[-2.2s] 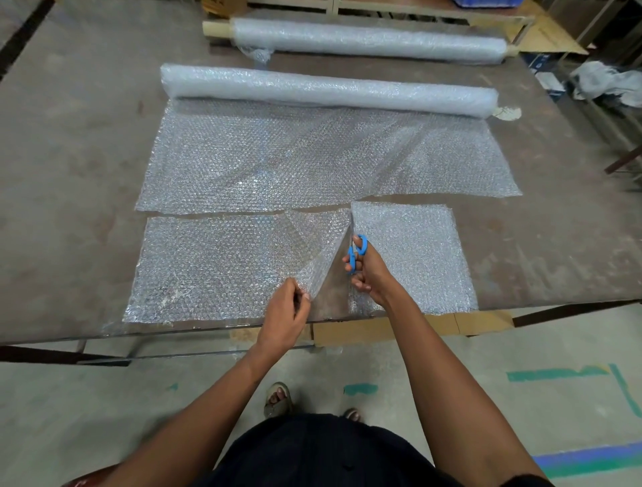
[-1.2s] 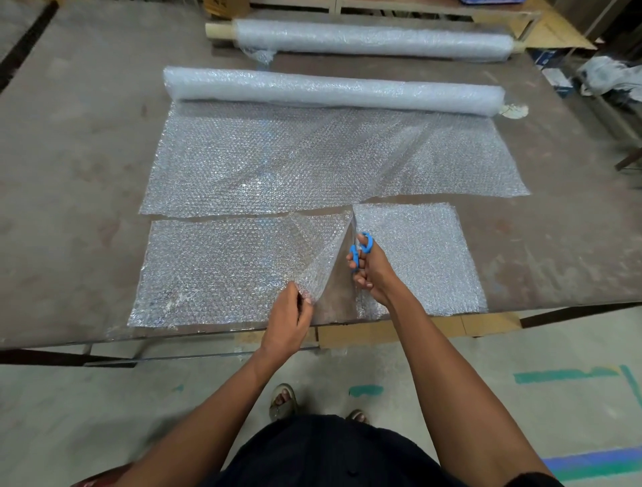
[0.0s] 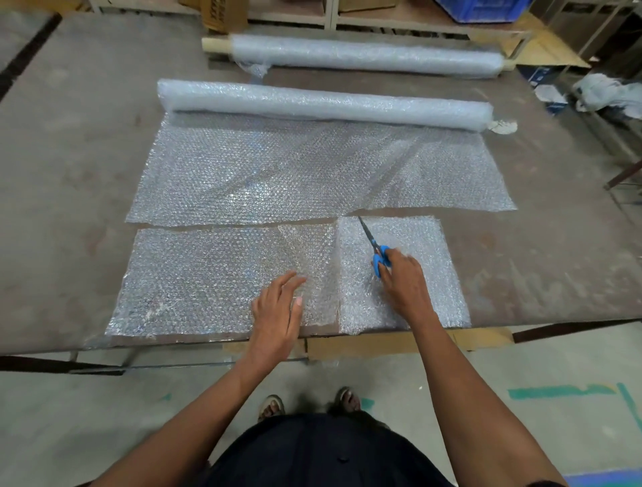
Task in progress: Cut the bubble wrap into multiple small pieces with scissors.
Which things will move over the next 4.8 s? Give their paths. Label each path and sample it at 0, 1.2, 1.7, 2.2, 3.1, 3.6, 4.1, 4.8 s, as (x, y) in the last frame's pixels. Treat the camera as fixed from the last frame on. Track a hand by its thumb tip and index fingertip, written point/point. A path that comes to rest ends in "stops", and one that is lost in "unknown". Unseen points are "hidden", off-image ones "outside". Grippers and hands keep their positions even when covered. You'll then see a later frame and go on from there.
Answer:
blue-handled scissors: (376, 249) (419, 256) (428, 257) (435, 247) (287, 255) (303, 238) (284, 256) (251, 271)
stack of bubble wrap squares: (401, 273) (430, 276) (429, 280) (438, 282) (310, 283) (311, 278) (306, 282) (308, 282)
bubble wrap strip: (227, 279) (211, 277) (211, 277) (211, 277) (211, 277) (211, 277) (211, 277) (216, 272)
left hand: (301, 294)/(302, 274) (396, 276)/(365, 268) (402, 278)/(382, 272) (424, 264)/(409, 258) (263, 273)/(266, 252) (264, 265)/(257, 225) (263, 278)/(261, 248) (229, 323)/(229, 309)
right hand: (382, 264)/(384, 260) (424, 269)/(422, 265) (429, 269)/(429, 269) (432, 256)/(430, 259) (283, 271)/(288, 260) (296, 253)/(302, 244) (282, 270)/(291, 260) (248, 280)/(246, 289)

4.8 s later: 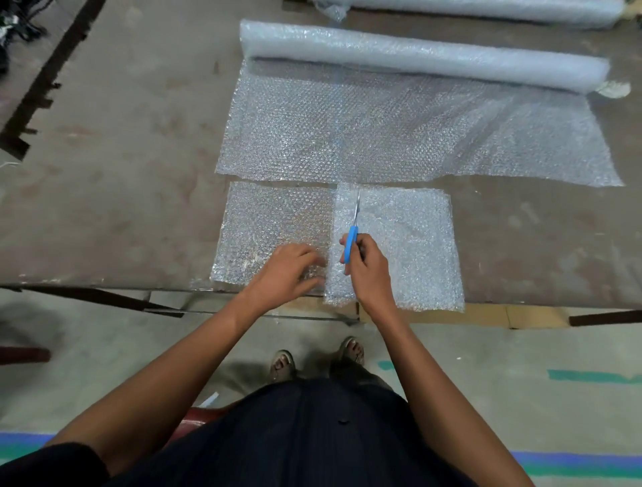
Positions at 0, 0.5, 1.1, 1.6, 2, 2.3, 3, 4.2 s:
blue-handled scissors: (353, 231) (343, 267) (327, 329) (322, 321) (319, 322) (323, 316) (323, 302) (323, 282)
left hand: (323, 280)/(322, 266) (316, 287)/(316, 279) (313, 281)/(309, 277) (314, 281)/(309, 278) (313, 279)/(308, 276) (311, 277)/(307, 275) (309, 276)/(305, 275) (301, 268)/(297, 268)
right hand: (352, 240)/(345, 248) (339, 274)/(333, 291) (331, 332)/(318, 362) (315, 321)/(308, 346) (313, 323)/(306, 345) (314, 319)/(305, 344) (319, 305)/(308, 327) (325, 282)/(307, 308)

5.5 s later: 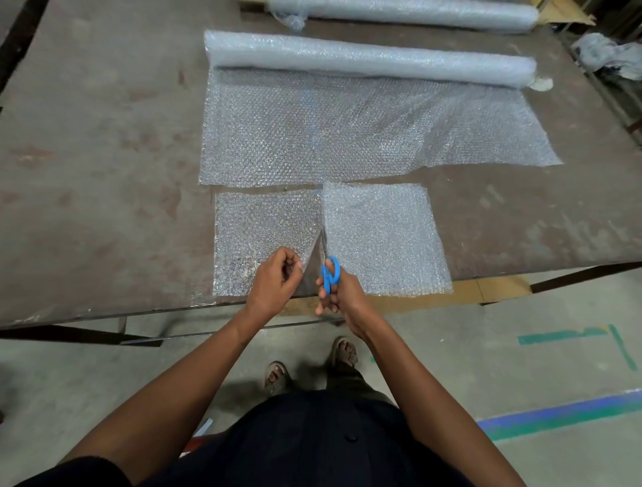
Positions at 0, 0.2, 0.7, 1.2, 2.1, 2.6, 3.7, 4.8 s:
blue-handled scissors: (328, 264) (328, 265) (326, 248) (326, 243) (326, 232) (326, 234) (327, 215) (381, 226)
left hand: (300, 263)/(296, 265) (297, 264)/(295, 264) (296, 265)/(294, 265) (296, 260)/(293, 263) (287, 255)/(287, 259) (286, 255)/(287, 260) (282, 256)/(284, 262) (364, 243)/(330, 244)
right hand: (327, 263)/(316, 289) (329, 263)/(314, 294) (327, 244)/(313, 272) (324, 241)/(319, 264) (330, 227)/(316, 256) (326, 237)/(319, 253) (324, 213)/(321, 233) (381, 238)/(386, 246)

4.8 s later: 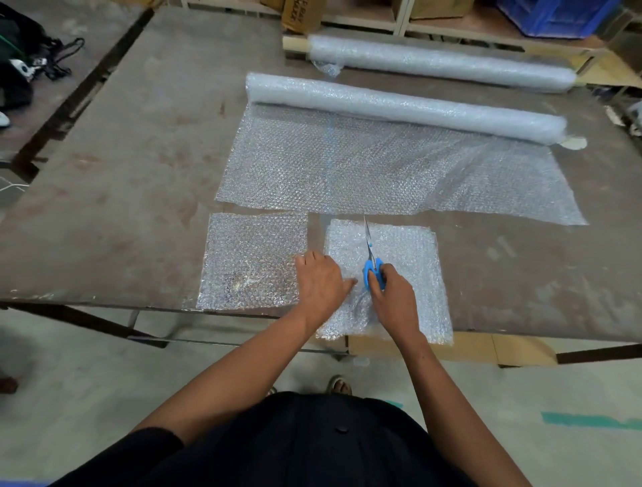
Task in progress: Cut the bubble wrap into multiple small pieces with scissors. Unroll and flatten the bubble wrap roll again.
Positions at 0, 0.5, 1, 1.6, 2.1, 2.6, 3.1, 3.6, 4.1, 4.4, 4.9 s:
blue-handled scissors: (372, 261) (383, 239) (286, 215) (241, 247) (257, 237) (185, 222) (149, 227) (170, 222) (145, 233) stops
stack of bubble wrap squares: (386, 281) (394, 274) (290, 247) (267, 258) (261, 255) (183, 248) (150, 231) (135, 229) stops
left hand: (354, 275)/(322, 271) (372, 257)/(343, 234) (262, 233)/(241, 211) (223, 243)/(191, 242) (227, 244)/(216, 239) (135, 226)/(130, 221) (97, 215)/(80, 208) (144, 199)/(147, 188) (311, 208)/(310, 186) (369, 190)/(364, 176) (384, 196)/(373, 175)
right hand: (371, 273)/(376, 282) (383, 247)/(383, 256) (284, 225)/(287, 230) (233, 251)/(241, 257) (248, 244)/(252, 252) (177, 225)/(197, 229) (146, 227)/(158, 220) (159, 216)/(165, 220) (358, 215)/(362, 206) (417, 196)/(414, 184) (433, 203)/(438, 187)

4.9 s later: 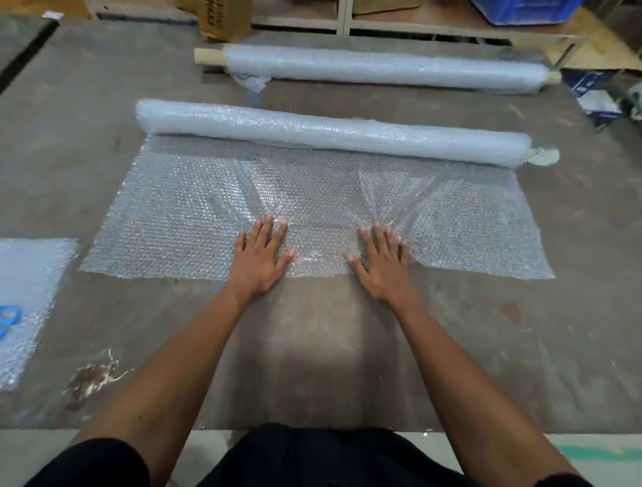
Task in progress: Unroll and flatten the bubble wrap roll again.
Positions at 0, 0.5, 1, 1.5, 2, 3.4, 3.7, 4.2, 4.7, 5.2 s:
bubble wrap roll with loose sheet: (335, 133) (342, 142) (345, 160) (350, 215) (354, 226) (373, 195) (367, 173) (356, 162) (364, 157) (367, 145)
left hand: (291, 251)/(282, 223) (277, 280)/(274, 273) (284, 303)/(279, 298) (285, 372)/(281, 367) (299, 368)/(295, 329) (411, 226)/(411, 213) (412, 202)/(414, 177) (381, 183)/(411, 155) (407, 181)/(410, 159) (417, 155)/(409, 143)
right hand: (352, 257)/(364, 232) (417, 273)/(414, 269) (435, 302)/(432, 298) (458, 367)/(457, 361) (434, 358)/(450, 331) (413, 244)/(415, 228) (411, 247)/(415, 222) (412, 245)/(415, 221) (405, 204)/(414, 190) (403, 205)/(415, 187)

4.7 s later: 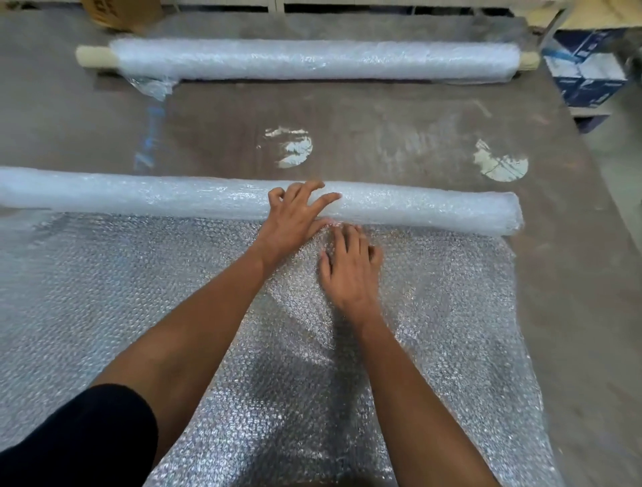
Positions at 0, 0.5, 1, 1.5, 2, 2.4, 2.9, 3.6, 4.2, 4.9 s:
bubble wrap roll with loose sheet: (261, 200) (264, 184) (269, 178) (270, 176) (280, 177) (278, 179) (281, 170) (273, 164) (284, 155) (284, 155)
left hand: (328, 219)/(331, 191) (338, 186)/(330, 169) (339, 184)/(342, 155) (313, 193)/(324, 165) (238, 187)/(240, 186) (197, 197)/(202, 194) (138, 186)/(140, 177) (98, 188)/(115, 168) (59, 219)/(55, 192) (67, 358)/(32, 322)
right hand: (323, 249)/(340, 227) (320, 252)/(340, 225) (384, 233)/(422, 210) (324, 217)/(333, 198) (258, 221)/(260, 202) (224, 215)/(235, 208) (160, 227)/(171, 202) (78, 216)/(106, 195) (89, 243)/(118, 213) (108, 372)/(120, 324)

